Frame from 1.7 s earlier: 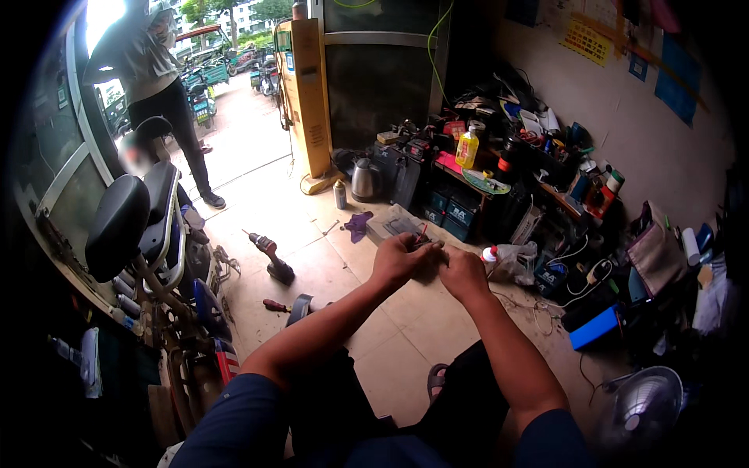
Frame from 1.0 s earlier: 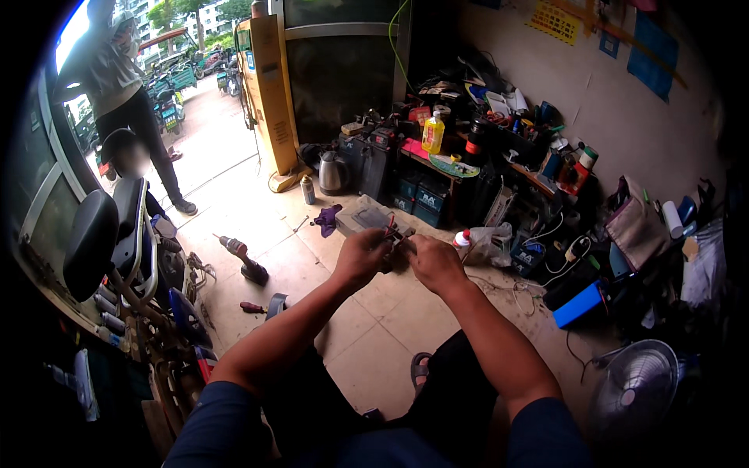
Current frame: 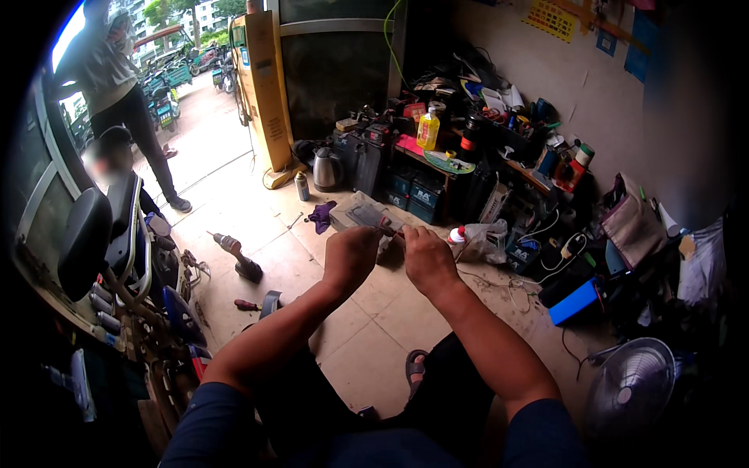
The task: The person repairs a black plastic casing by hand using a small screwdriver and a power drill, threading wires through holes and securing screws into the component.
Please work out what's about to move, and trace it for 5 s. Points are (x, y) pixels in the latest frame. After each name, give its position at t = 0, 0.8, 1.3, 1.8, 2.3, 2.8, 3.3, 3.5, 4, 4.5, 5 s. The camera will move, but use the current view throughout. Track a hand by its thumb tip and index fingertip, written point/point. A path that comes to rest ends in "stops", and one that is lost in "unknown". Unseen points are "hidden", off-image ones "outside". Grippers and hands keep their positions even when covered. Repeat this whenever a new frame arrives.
black socket with red and black wires: (384, 234) (389, 240) (388, 259) (396, 254) (396, 254) (390, 236) (390, 234) (388, 236) (384, 242) (376, 249) (379, 247)
red-handled pliers: (394, 233) (401, 238) (423, 230) (409, 257) (414, 257) (422, 254) (424, 253) (420, 252) (407, 250) (399, 253) (399, 251)
left hand: (377, 236)/(377, 234) (391, 236)/(382, 236) (390, 234)/(388, 236) (380, 224)/(392, 220) (373, 221)/(378, 224) (356, 211)/(356, 210) (348, 214)/(352, 213) (352, 228)/(355, 229) (351, 229)/(352, 224) (343, 227)/(341, 218) (350, 225)/(353, 224)
right hand: (410, 243)/(407, 235) (401, 241)/(409, 239) (413, 228)/(409, 241) (392, 253)/(390, 254) (400, 249)/(397, 249) (392, 254)/(401, 254) (398, 253)/(408, 253) (387, 272)/(390, 266) (393, 265)/(399, 256) (384, 266)/(390, 256) (387, 266)/(393, 258)

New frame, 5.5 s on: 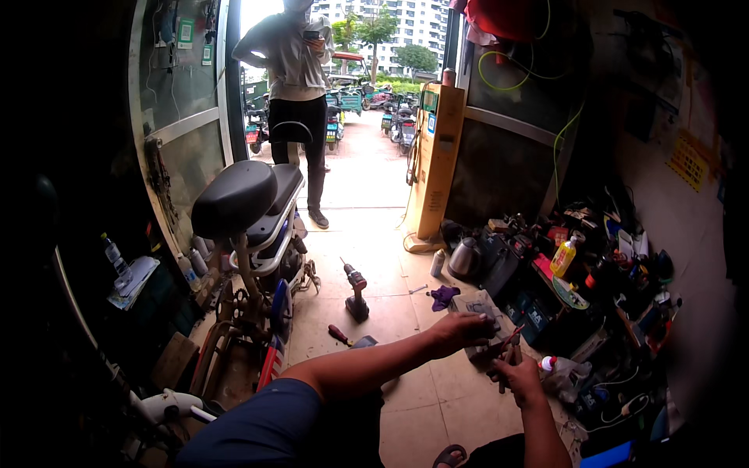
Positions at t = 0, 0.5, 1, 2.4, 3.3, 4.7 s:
black socket with red and black wires: (496, 346) (496, 347) (495, 352) (477, 328) (450, 300) (354, 291)
red-handled pliers: (511, 355) (513, 355) (517, 356) hidden (495, 426) (414, 356)
left hand: (483, 316)/(493, 321) (487, 327)/(492, 327) (488, 325)/(491, 327) (480, 312)/(482, 318) (438, 275)/(447, 281) (341, 278)/(346, 278)
right hand: (496, 363)/(500, 359) (496, 363)/(500, 360) (497, 364)/(500, 358) (660, 389)/(667, 386) (491, 427)/(480, 431) (446, 317)/(440, 313)

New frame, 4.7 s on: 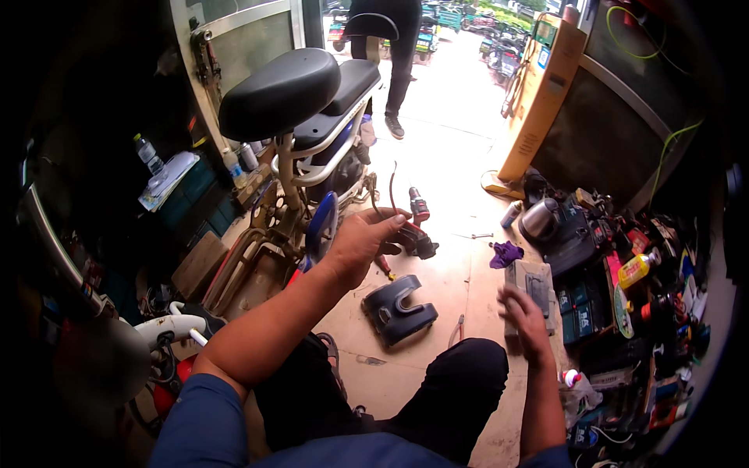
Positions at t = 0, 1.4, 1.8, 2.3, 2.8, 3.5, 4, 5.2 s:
black socket with red and black wires: (414, 240) (414, 307) (452, 283) (440, 283) (440, 291) (410, 295) (395, 301) (370, 298)
left hand: (402, 218)/(408, 219) (340, 175)/(342, 175) (437, 306)/(454, 270) (439, 298)/(433, 278) (432, 267)/(433, 289) (391, 286)/(404, 293) (390, 298)/(395, 297) (368, 297)/(369, 294)
right hand: (509, 301)/(504, 290) (414, 312)/(411, 312) (460, 263)/(442, 270) (449, 263)/(429, 275) (443, 277)/(434, 294) (421, 280)/(413, 288) (406, 290)/(392, 292) (415, 310)/(421, 307)

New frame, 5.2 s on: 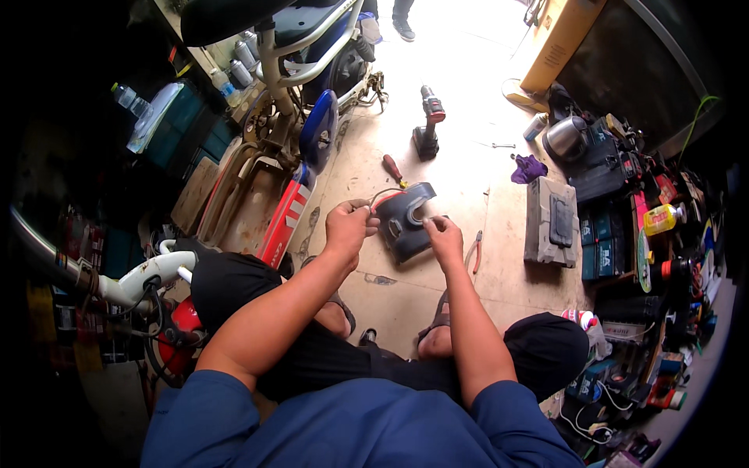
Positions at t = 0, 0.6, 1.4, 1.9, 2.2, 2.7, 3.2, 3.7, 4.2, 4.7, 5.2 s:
black plastic casing: (406, 222) (407, 214) (446, 209) (451, 198) (440, 199) (422, 211) (375, 233) (363, 241) (477, 227) (402, 253) (303, 336)
black socket with red and black wires: (371, 209) (366, 230) (373, 200) (362, 194) (371, 186) (388, 195) (384, 189) (387, 188) (392, 183) (389, 188) (403, 192)
left hand: (368, 208)/(370, 205) (367, 230)/(366, 231) (366, 199)/(370, 193) (354, 191)/(361, 185) (370, 186)/(370, 181) (387, 205)/(387, 184) (386, 203)/(379, 179) (388, 198)/(376, 179) (396, 194)/(382, 180) (388, 187)/(355, 159) (389, 200)/(384, 173)
right hand: (424, 222)/(432, 219) (410, 229)/(418, 223) (438, 195)/(453, 208) (445, 176)/(459, 191) (442, 184)/(456, 190) (438, 190)/(453, 197) (424, 200)/(438, 198) (425, 201)/(439, 199) (430, 200)/(445, 202) (430, 202)/(441, 200) (418, 204)/(444, 191)

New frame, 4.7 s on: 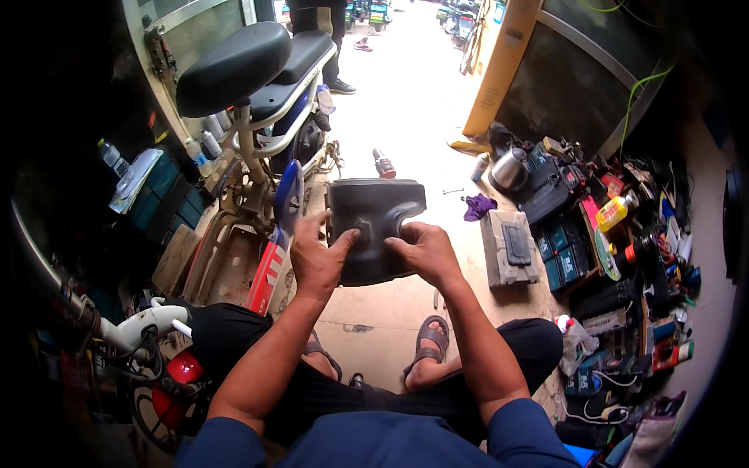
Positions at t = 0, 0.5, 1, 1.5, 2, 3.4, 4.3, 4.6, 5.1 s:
black plastic casing: (374, 232) (367, 242) (366, 242) (321, 182) (307, 192) (305, 186) (315, 191) (315, 198) (326, 202)
black socket with red and black wires: (357, 235) (369, 236) (370, 239) (331, 168) (315, 189) (316, 183) (329, 193) (328, 195) (340, 196)
left hand: (356, 233)/(327, 214) (359, 242)/(352, 223) (367, 246)/(368, 229) (321, 168)/(325, 167) (310, 184)/(308, 182) (310, 180)/(312, 177) (325, 196)/(328, 194) (324, 195)/(327, 195) (335, 194)/(337, 195)
right hand: (391, 241)/(401, 240) (382, 243)/(402, 232) (378, 241)/(407, 221) (420, 187)/(425, 188) (344, 284)/(349, 286) (408, 213)/(410, 212) (348, 210)/(346, 207) (346, 210)/(345, 208) (361, 207)/(365, 204)

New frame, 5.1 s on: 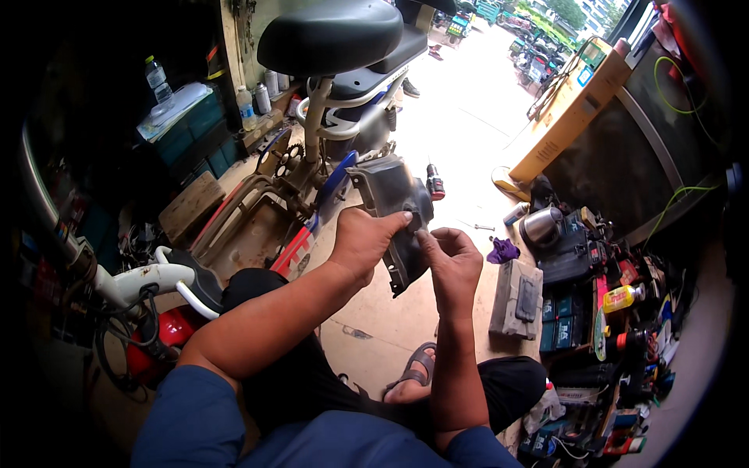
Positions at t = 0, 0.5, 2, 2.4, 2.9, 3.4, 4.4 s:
black plastic casing: (394, 218) (394, 215) (494, 202) (518, 212) (510, 218) (494, 204) (460, 161)
black socket with red and black wires: (411, 218) (411, 215) (514, 213) (534, 215) (530, 220) (512, 213) (469, 182)
left hand: (407, 215)/(406, 214) (406, 210)/(409, 213) (415, 201)/(412, 188) (365, 239)/(371, 238) (344, 292)/(343, 288) (351, 294)/(349, 293) (464, 201)/(457, 198)
right hand: (427, 235)/(429, 231) (388, 268)/(427, 230) (518, 237)/(514, 230) (537, 239)/(528, 233) (537, 244)/(534, 241) (519, 236)/(514, 232) (475, 212)/(467, 202)

